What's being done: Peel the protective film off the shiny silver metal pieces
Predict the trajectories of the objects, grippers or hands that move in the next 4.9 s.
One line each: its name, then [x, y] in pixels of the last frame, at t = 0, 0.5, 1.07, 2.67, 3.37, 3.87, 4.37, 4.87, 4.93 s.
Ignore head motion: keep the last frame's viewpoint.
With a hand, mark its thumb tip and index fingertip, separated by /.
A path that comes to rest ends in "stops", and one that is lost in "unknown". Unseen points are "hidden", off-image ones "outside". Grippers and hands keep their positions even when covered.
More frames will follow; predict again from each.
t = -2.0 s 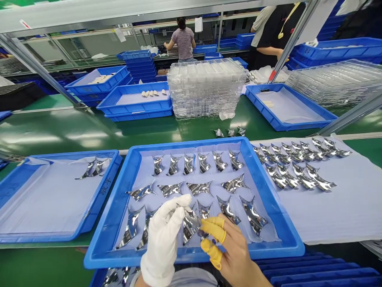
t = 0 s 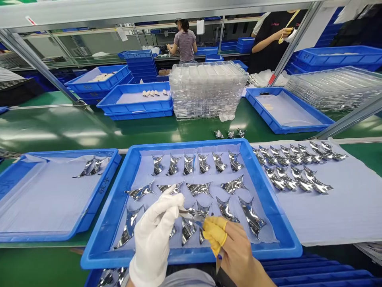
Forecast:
shiny silver metal piece: [192, 215] [198, 224] [197, 227] [203, 224] [207, 218] [202, 229] [205, 224] [204, 231] [204, 231]
thin blue-ended pen tool: [218, 263] [226, 234] [227, 220] [233, 228] [229, 238] [235, 243] [235, 242] [234, 235] [234, 232]
left hand: [174, 208]/[176, 201] [188, 216]/[188, 208] [187, 195]/[182, 193] [188, 192]/[187, 194] [188, 218]/[191, 214] [188, 192]/[188, 193] [187, 197]/[186, 195] [189, 198]/[187, 196] [190, 196]/[187, 195]
right hand: [214, 232]/[200, 234] [204, 229]/[208, 244] [208, 222]/[207, 229] [209, 226]/[213, 235] [210, 225]/[212, 243] [203, 238]/[216, 251] [212, 230]/[216, 249] [210, 230]/[211, 240] [211, 227]/[210, 237]

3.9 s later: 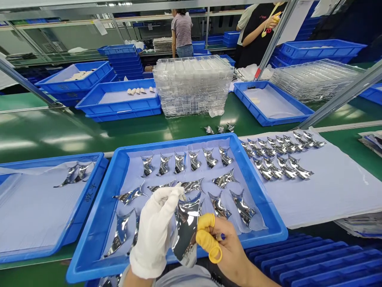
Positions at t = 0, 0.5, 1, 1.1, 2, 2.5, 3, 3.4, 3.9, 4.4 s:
shiny silver metal piece: [186, 227] [189, 223] [188, 229] [188, 229] [139, 193] [136, 183] [133, 175] [131, 169] stops
shiny silver metal piece: [147, 165] [147, 165] [147, 165] [147, 165] [147, 165] [147, 165] [156, 167] [177, 213] [182, 206] [184, 212]
thin blue-ended pen tool: [222, 237] [222, 235] [222, 228] [222, 226] [206, 213] [207, 210] [207, 209] [208, 208] [208, 241] [202, 258]
left hand: [175, 191]/[176, 192] [174, 196]/[174, 194] [176, 197]/[174, 195] [177, 194]/[175, 194] [137, 173]/[142, 175] [142, 161]/[138, 154] [156, 155]/[156, 158] [172, 192]/[176, 188] [180, 207]/[169, 187] [164, 210]/[169, 198]
right hand: [190, 235]/[204, 247] [200, 226]/[205, 244] [197, 227]/[200, 236] [198, 224]/[200, 233] [192, 209]/[184, 212] [195, 210]/[188, 210] [190, 204]/[187, 206] [185, 208]/[188, 218] [195, 219]/[189, 225] [198, 227]/[188, 226]

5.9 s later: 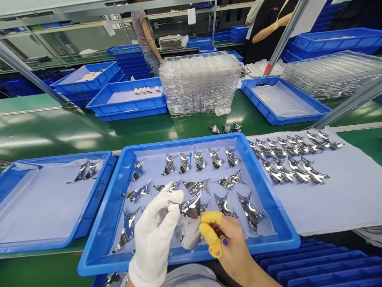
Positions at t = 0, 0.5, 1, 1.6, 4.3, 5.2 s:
shiny silver metal piece: [190, 219] [191, 219] [193, 212] [193, 227] [198, 225] [203, 225]
thin blue-ended pen tool: [224, 240] [225, 223] [224, 251] [231, 231] [234, 228] [226, 276]
left hand: [175, 206]/[175, 198] [176, 199]/[173, 193] [175, 213]/[176, 200] [178, 197]/[177, 192] [184, 195]/[183, 191] [184, 219]/[190, 204]
right hand: [202, 224]/[203, 237] [194, 229]/[200, 227] [215, 228]/[203, 234] [205, 231]/[205, 234] [203, 236]/[212, 234] [221, 242]/[203, 232]

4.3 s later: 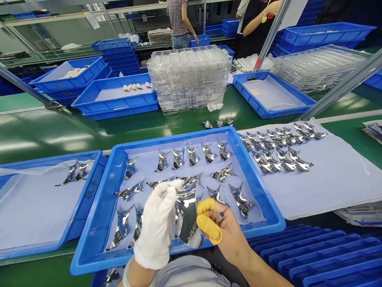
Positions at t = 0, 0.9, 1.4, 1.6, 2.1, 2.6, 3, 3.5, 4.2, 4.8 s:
shiny silver metal piece: [186, 214] [191, 213] [186, 203] [155, 189] [141, 166] [141, 164] stops
shiny silver metal piece: [162, 160] [162, 160] [162, 160] [162, 160] [162, 160] [163, 160] [178, 202] [179, 197] [178, 206] [175, 219]
thin blue-ended pen tool: [221, 214] [212, 257] [211, 226] [211, 210] [211, 208] [210, 206] [206, 202] [204, 231] [200, 246] [200, 210]
left hand: [173, 187]/[173, 184] [173, 209]/[177, 194] [175, 208]/[184, 205] [148, 166]/[150, 173] [150, 153]/[145, 148] [170, 149]/[167, 149] [174, 183]/[180, 180] [178, 198]/[166, 177] [157, 199]/[160, 186] [165, 202]/[169, 186]
right hand: [190, 224]/[201, 221] [208, 228]/[192, 220] [194, 213]/[188, 223] [198, 202]/[189, 197] [203, 199]/[193, 198] [198, 199]/[193, 201] [185, 200]/[187, 211] [190, 213]/[182, 222] [197, 219]/[185, 212] [196, 216]/[187, 195]

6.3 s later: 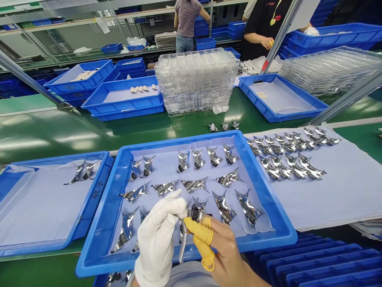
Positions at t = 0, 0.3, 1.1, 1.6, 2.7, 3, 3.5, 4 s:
shiny silver metal piece: [183, 238] [185, 237] [195, 231] [194, 221] [187, 213] [190, 213] [189, 225] [188, 228]
thin blue-ended pen tool: hidden hidden hidden hidden [211, 248] [215, 232] [216, 226] [214, 211]
left hand: [173, 214]/[178, 208] [176, 213]/[182, 204] [182, 211]/[189, 203] [176, 212]/[181, 201] [174, 201]/[175, 194] [169, 208]/[173, 203] [173, 197]/[172, 195] [180, 191]/[177, 192]
right hand: [201, 235]/[180, 226] [207, 233]/[186, 222] [200, 223]/[185, 219] [202, 227]/[194, 218] [201, 234]/[195, 234] [207, 223]/[199, 230] [200, 228]/[205, 236] [199, 220]/[203, 228]

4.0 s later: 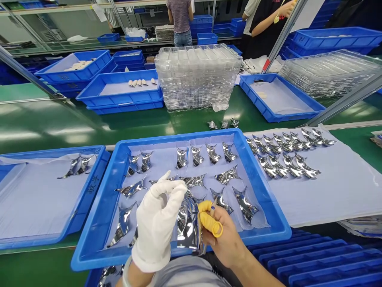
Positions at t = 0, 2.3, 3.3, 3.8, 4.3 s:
shiny silver metal piece: [189, 223] [192, 219] [160, 168] [166, 163] hidden
shiny silver metal piece: [181, 156] [181, 156] [181, 156] [181, 156] [185, 167]
thin blue-ended pen tool: [214, 206] [219, 222] [217, 201] [215, 203] [215, 213]
right hand: [199, 215]/[202, 224] [203, 223]/[208, 231] [207, 200]/[208, 221] [205, 200]/[201, 209] [206, 197]/[205, 209]

